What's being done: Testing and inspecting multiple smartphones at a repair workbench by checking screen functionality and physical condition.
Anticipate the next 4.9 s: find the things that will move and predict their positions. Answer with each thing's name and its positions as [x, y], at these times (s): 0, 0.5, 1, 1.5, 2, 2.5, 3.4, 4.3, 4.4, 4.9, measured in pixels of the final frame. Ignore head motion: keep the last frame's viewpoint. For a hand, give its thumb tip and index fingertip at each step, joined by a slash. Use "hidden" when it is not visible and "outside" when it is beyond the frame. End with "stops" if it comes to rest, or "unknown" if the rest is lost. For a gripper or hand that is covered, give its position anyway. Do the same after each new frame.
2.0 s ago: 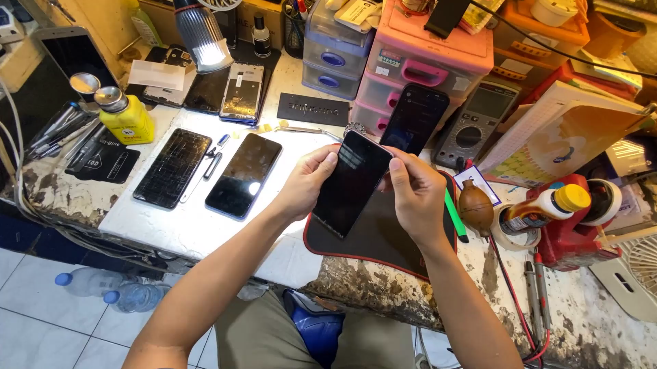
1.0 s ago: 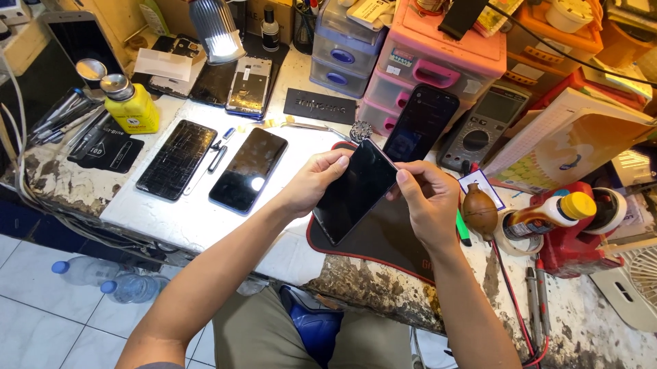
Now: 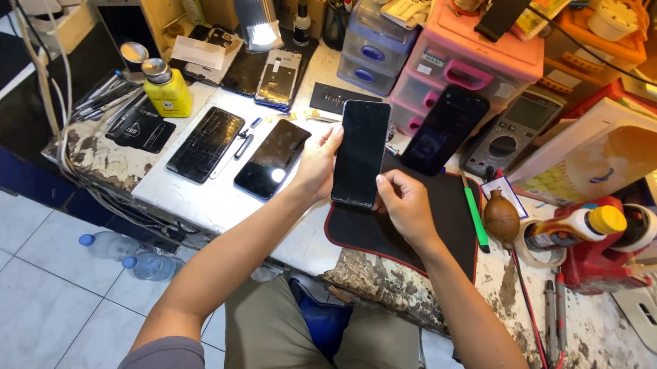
purple smartphone: [360, 154] [350, 141] [348, 136] [347, 136] [348, 136] [349, 138] [358, 145] [382, 147] [384, 147] [347, 148]
left hand: [345, 127]/[355, 124] [324, 121]/[333, 119] [320, 116]/[321, 109] [322, 113]/[318, 106] [326, 116]/[325, 107] [323, 120]/[325, 111] [337, 119]/[343, 108] [365, 151]/[365, 120] [364, 153]/[365, 123] [345, 133]/[388, 133]
right hand: [379, 178]/[373, 187] [369, 184]/[363, 168] [360, 184]/[367, 161] [377, 186]/[368, 169] [375, 188]/[366, 169] [373, 188]/[364, 171] [373, 191]/[363, 189] [405, 164]/[391, 162] [406, 163]/[393, 161] [325, 200]/[333, 167]

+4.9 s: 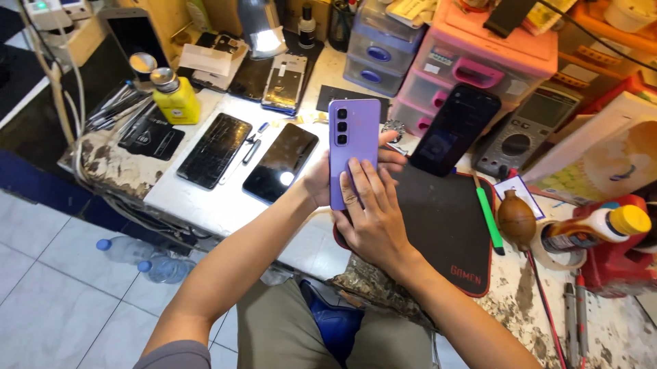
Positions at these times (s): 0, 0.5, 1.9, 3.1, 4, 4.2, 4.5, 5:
purple smartphone: [354, 152] [354, 152] [307, 144] [305, 133] [294, 149] [289, 161] [262, 170] [258, 176]
left hand: [352, 137]/[395, 136] [343, 122]/[405, 137] [281, 112]/[333, 103] [328, 157]/[292, 126] [301, 134]/[296, 141] [303, 161]/[304, 148] [317, 170]/[305, 138] [319, 160]/[309, 125]
right hand: [333, 205]/[340, 172] [328, 216]/[335, 173] [333, 220]/[324, 185] [360, 206]/[353, 201] [298, 196]/[291, 191] [74, 27]/[76, 8] outside outside

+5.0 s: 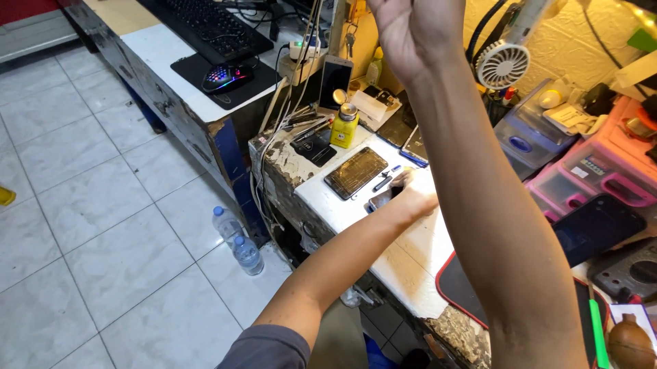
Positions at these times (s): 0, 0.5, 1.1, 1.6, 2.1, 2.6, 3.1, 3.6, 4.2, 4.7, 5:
black smartphone with working screen: hidden [438, 89] [502, 234] [496, 199] [488, 205] [483, 208] [495, 217] [491, 217] [489, 218] [481, 220] [481, 221]
left hand: [438, 205]/[438, 173] [431, 213]/[436, 166] [510, 181]/[540, 232] [483, 174]/[513, 199] [491, 175]/[494, 172] [477, 174]/[485, 170] [492, 182]/[501, 177] [489, 180]/[500, 178] [479, 177]/[486, 172] [257, 179]/[258, 170] [247, 190]/[250, 183]
right hand: outside [525, 98]/[479, 88] [560, 217]/[531, 221] [489, 222]/[505, 195] [479, 232]/[487, 205] [497, 218]/[479, 205] [499, 229]/[487, 207] [522, 218]/[474, 209] [530, 223]/[478, 212] [497, 227]/[461, 218] [497, 227]/[460, 218]

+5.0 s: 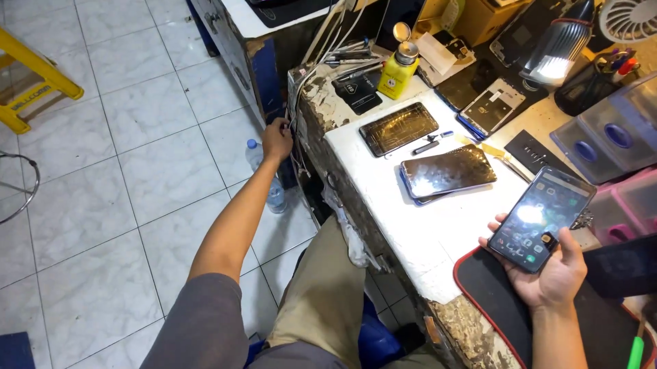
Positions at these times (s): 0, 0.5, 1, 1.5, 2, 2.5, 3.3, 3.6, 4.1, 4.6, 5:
black smartphone with working screen: [541, 219] [537, 217] [535, 217] [537, 221] [537, 222] [535, 222] [579, 224] outside outside outside outside
white charging cable: [295, 108] [288, 117] [283, 130] [299, 111] [300, 97] [277, 104] [333, 106] [416, 149] [465, 146] [448, 151] [435, 166]
left hand: [285, 128]/[289, 122] [275, 152]/[273, 158] [277, 164]/[270, 169] [284, 124]/[289, 119] [288, 117]/[285, 115] [258, 165]/[258, 171] [361, 212]/[373, 214] [563, 270]/[551, 272] [599, 263]/[608, 281] [590, 260]/[588, 277] [579, 248]/[610, 245]
right hand: [561, 231]/[514, 210] [557, 230]/[511, 210] [554, 229]/[509, 209] [559, 233]/[515, 214] [557, 232]/[513, 213] [554, 232]/[513, 212] [604, 239]/[555, 212] outside/[645, 208] outside outside outside/[647, 215]

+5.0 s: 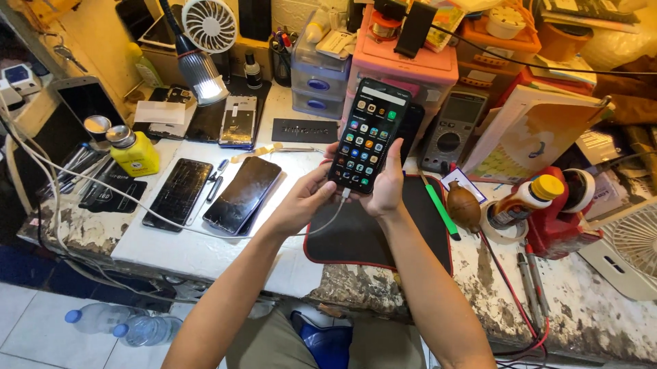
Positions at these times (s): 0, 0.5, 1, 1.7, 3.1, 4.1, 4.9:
black smartphone with working screen: [369, 136] [363, 145] [325, 174] [311, 167] [310, 167] [323, 174] [324, 179]
left hand: [335, 182]/[348, 165] [332, 184]/[342, 152] [296, 160]/[345, 173] [282, 156]/[326, 165] [278, 155]/[329, 161] [297, 161]/[340, 173] [301, 159]/[332, 168]
right hand: [404, 137]/[337, 138] [411, 99]/[381, 93] [365, 139]/[353, 109] [360, 207]/[344, 177] [356, 207]/[342, 179] [362, 169]/[341, 172] [339, 194]/[337, 168]

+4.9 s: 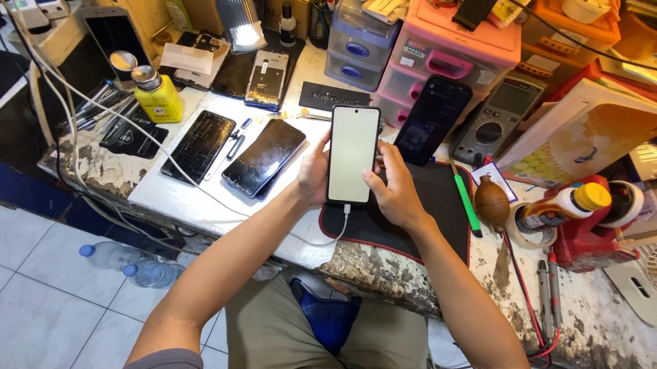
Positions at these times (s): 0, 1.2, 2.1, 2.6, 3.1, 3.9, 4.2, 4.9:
black smartphone with working screen: [353, 154] [349, 150] [352, 151] [350, 150] [345, 145] [347, 147] [350, 148] [333, 140]
left hand: [332, 129]/[363, 143] [326, 124]/[364, 135] [327, 124]/[363, 137] [324, 117]/[370, 130] [315, 118]/[362, 129] [319, 119]/[368, 131] [322, 119]/[366, 129] [304, 105]/[355, 113]
right hand: [366, 172]/[367, 144] [369, 187]/[361, 164] [372, 177]/[366, 148] [377, 176]/[367, 142] [363, 201]/[353, 170] [358, 200]/[353, 170] [369, 170]/[364, 144] [345, 201]/[341, 176]

